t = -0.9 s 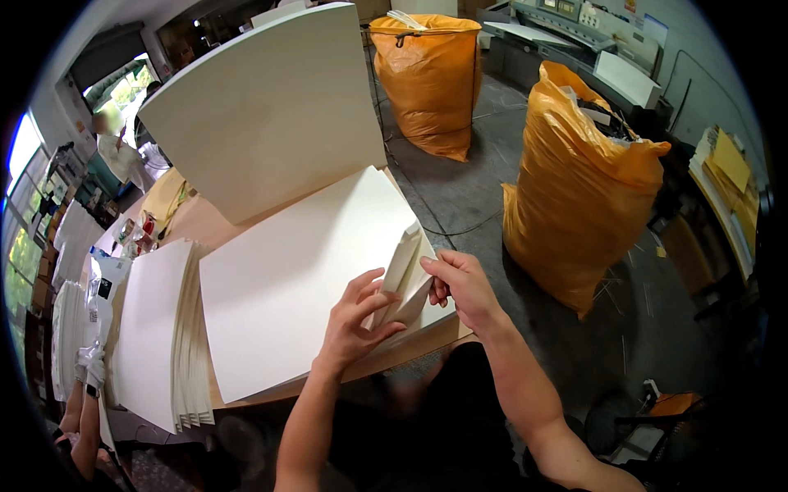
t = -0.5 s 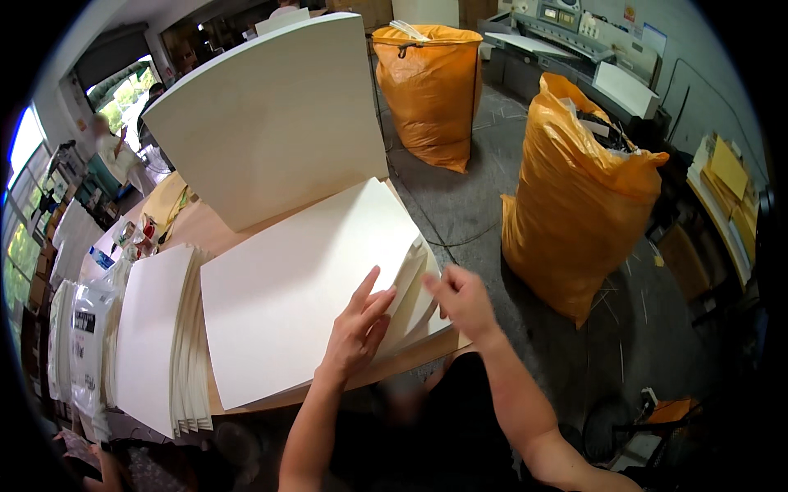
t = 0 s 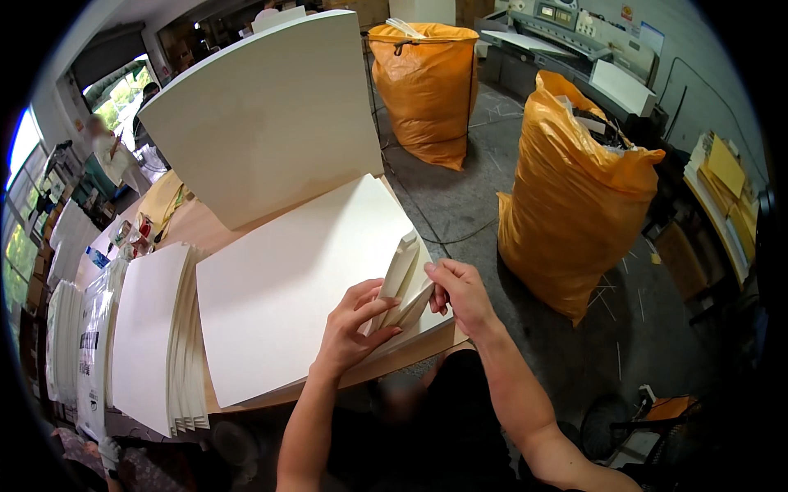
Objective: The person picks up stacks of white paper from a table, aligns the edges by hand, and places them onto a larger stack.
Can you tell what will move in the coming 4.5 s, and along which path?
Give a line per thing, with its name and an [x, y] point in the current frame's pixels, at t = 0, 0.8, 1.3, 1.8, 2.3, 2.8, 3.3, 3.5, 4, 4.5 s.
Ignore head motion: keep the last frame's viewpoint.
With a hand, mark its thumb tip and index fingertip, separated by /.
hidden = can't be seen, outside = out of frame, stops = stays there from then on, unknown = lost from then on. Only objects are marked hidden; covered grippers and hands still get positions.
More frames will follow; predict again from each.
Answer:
left hand: [397, 331]/[399, 299] [396, 334]/[398, 301] [396, 326]/[395, 284] [390, 316]/[412, 289] [389, 316]/[406, 301] [411, 333]/[409, 299] [392, 319]/[411, 298] [389, 316]/[408, 303] [402, 326]/[408, 301] [407, 330]/[410, 303]
right hand: [428, 265]/[441, 289] [435, 298]/[444, 297] [420, 329]/[410, 317] [440, 289]/[458, 304] [431, 275]/[442, 295] [430, 271]/[438, 294] [442, 271]/[445, 297] [431, 273]/[439, 297] [443, 272]/[448, 295] [435, 269]/[440, 292]

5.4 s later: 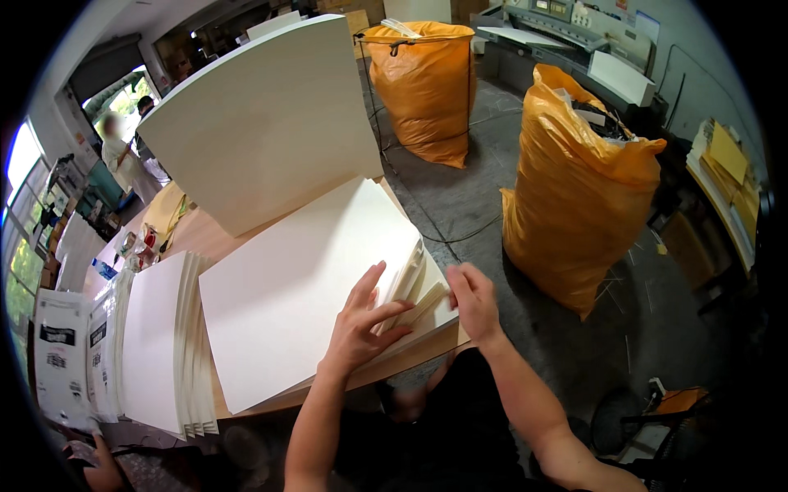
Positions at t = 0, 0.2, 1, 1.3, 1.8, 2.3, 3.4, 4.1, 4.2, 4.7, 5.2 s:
left hand: [407, 329]/[410, 305] [404, 329]/[411, 304] [414, 324]/[413, 283] [398, 314]/[418, 297] [414, 335]/[414, 305] [400, 326]/[415, 301] [409, 330]/[422, 305] [411, 329]/[420, 307] [407, 326]/[421, 306] [409, 330]/[420, 308] [417, 342]/[439, 313]
right hand: [451, 270]/[456, 291] [429, 335]/[420, 319] [459, 309]/[475, 315] [433, 293]/[448, 303] [437, 279]/[445, 299] [444, 284]/[451, 305] [452, 284]/[453, 307] [439, 284]/[444, 305] [444, 285]/[448, 305] [436, 282]/[441, 302] [421, 349]/[408, 325]

